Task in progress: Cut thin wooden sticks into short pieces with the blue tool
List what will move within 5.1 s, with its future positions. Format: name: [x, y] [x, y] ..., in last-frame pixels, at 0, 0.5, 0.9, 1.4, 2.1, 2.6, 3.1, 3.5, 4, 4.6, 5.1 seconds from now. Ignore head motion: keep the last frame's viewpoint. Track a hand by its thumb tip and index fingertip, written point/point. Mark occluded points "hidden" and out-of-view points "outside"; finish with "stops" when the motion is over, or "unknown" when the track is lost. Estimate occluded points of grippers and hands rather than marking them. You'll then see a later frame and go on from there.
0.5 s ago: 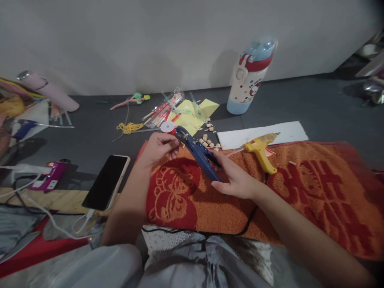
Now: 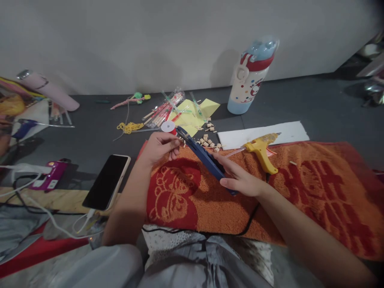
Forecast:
left hand: [182, 141]/[181, 146] [183, 140]/[181, 146] [185, 140]/[182, 147] [184, 139]/[181, 147] [184, 140]/[181, 148] [184, 139]/[181, 147] [185, 140]/[181, 147] [183, 143]/[183, 133] stops
right hand: [215, 181]/[204, 151] [213, 180]/[204, 151] [211, 180]/[205, 150] [210, 178]/[203, 153] [210, 180]/[204, 151] [212, 177]/[202, 154] [209, 180]/[204, 150] [213, 181]/[201, 156] [211, 184]/[203, 155] [204, 182]/[209, 149] [204, 182]/[209, 149]

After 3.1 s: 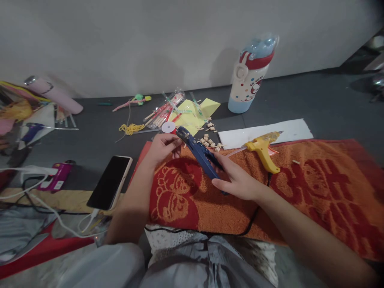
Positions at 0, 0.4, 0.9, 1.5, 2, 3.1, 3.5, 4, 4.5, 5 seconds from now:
left hand: [184, 140]/[181, 147] [182, 144]/[183, 134] [181, 144]/[181, 134] [186, 142]/[184, 131] [186, 142]/[183, 132] [185, 139]/[185, 131] [185, 139]/[185, 131] [184, 139]/[183, 147] [181, 144]/[180, 149] [177, 141]/[182, 127]
right hand: [209, 180]/[204, 150] [213, 181]/[200, 156] [210, 184]/[203, 155] [204, 182]/[208, 149] [204, 182]/[209, 150] [210, 178]/[202, 157] [209, 179]/[202, 156] [208, 183]/[209, 148] [210, 186]/[209, 148] [208, 179]/[213, 144]

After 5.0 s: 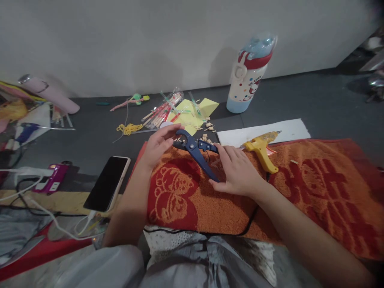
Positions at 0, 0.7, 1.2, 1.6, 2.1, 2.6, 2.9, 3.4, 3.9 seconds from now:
left hand: [176, 141]/[181, 126] [185, 142]/[184, 132] [185, 142]/[184, 132] [184, 141]/[184, 131] [177, 137]/[182, 126] [183, 139]/[186, 143] [185, 137]/[182, 147] stops

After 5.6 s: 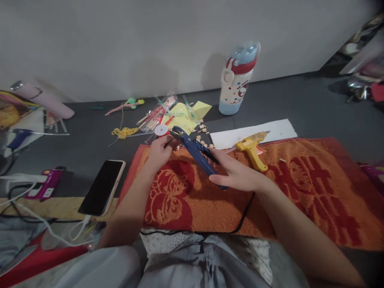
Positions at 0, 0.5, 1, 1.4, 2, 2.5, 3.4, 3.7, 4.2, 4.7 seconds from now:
blue ratchet cutter: [195, 150] [193, 149] [195, 149] [194, 148] [195, 150] [194, 151] [191, 150] [190, 148] [191, 139] [191, 137]
left hand: [177, 141]/[177, 147] [175, 141]/[177, 147] [177, 143]/[178, 148] [177, 142]/[176, 147] [177, 142]/[177, 147] [177, 142]/[178, 148] [179, 146]/[176, 146] [178, 146]/[178, 146] [178, 141]/[177, 139] [177, 140]/[178, 140]
right hand: [204, 179]/[199, 152] [202, 178]/[201, 148] [206, 178]/[202, 149] [204, 179]/[201, 146] [206, 180]/[201, 149] [202, 183]/[203, 146] [201, 184]/[205, 142] [201, 182]/[206, 140] [204, 165]/[205, 165] [203, 164]/[206, 168]

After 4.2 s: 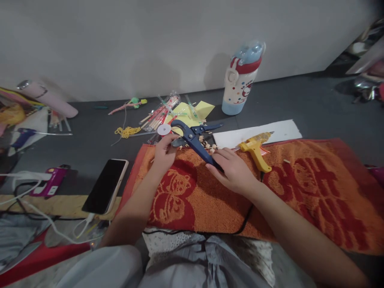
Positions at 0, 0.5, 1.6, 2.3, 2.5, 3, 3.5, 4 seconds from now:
blue ratchet cutter: [194, 138] [194, 137] [194, 139] [193, 139] [189, 143] [192, 137] [188, 136] [181, 132]
left hand: [181, 141]/[180, 139] [180, 140]/[181, 140] [181, 139]/[181, 142] [182, 136]/[181, 143] [179, 134]/[178, 144] [178, 132]/[179, 140] [179, 135]/[176, 140] [187, 140]/[179, 145]
right hand: [207, 165]/[208, 165] [207, 164]/[209, 168] [208, 165]/[210, 168] [201, 168]/[204, 171] [200, 169]/[202, 174] [202, 161]/[203, 167] [195, 156]/[197, 161] [183, 151]/[188, 153]

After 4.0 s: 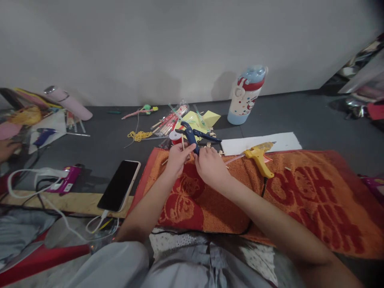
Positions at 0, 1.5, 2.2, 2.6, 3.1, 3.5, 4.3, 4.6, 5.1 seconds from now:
blue ratchet cutter: [194, 138] [200, 138] [201, 138] [208, 142] [207, 144] [207, 145] [207, 143] [205, 144] [217, 144]
thin wooden stick: [183, 142] [188, 148] [191, 149] [177, 143] [175, 141] [175, 142] [176, 140] [180, 141] [181, 139]
left hand: [200, 144]/[191, 149] [204, 153]/[198, 147] [207, 156]/[200, 152] [189, 155]/[187, 142] [188, 150]/[186, 140] [188, 151]/[188, 139] [189, 149]/[189, 140] [190, 149]/[186, 146] [184, 136]/[189, 135]
right hand: [195, 155]/[198, 157] [201, 162]/[219, 136] [203, 168]/[217, 140] [213, 168]/[230, 139] [214, 169]/[230, 141] [215, 168]/[231, 141] [212, 170]/[228, 141] [212, 170]/[227, 141] [217, 168]/[223, 149]

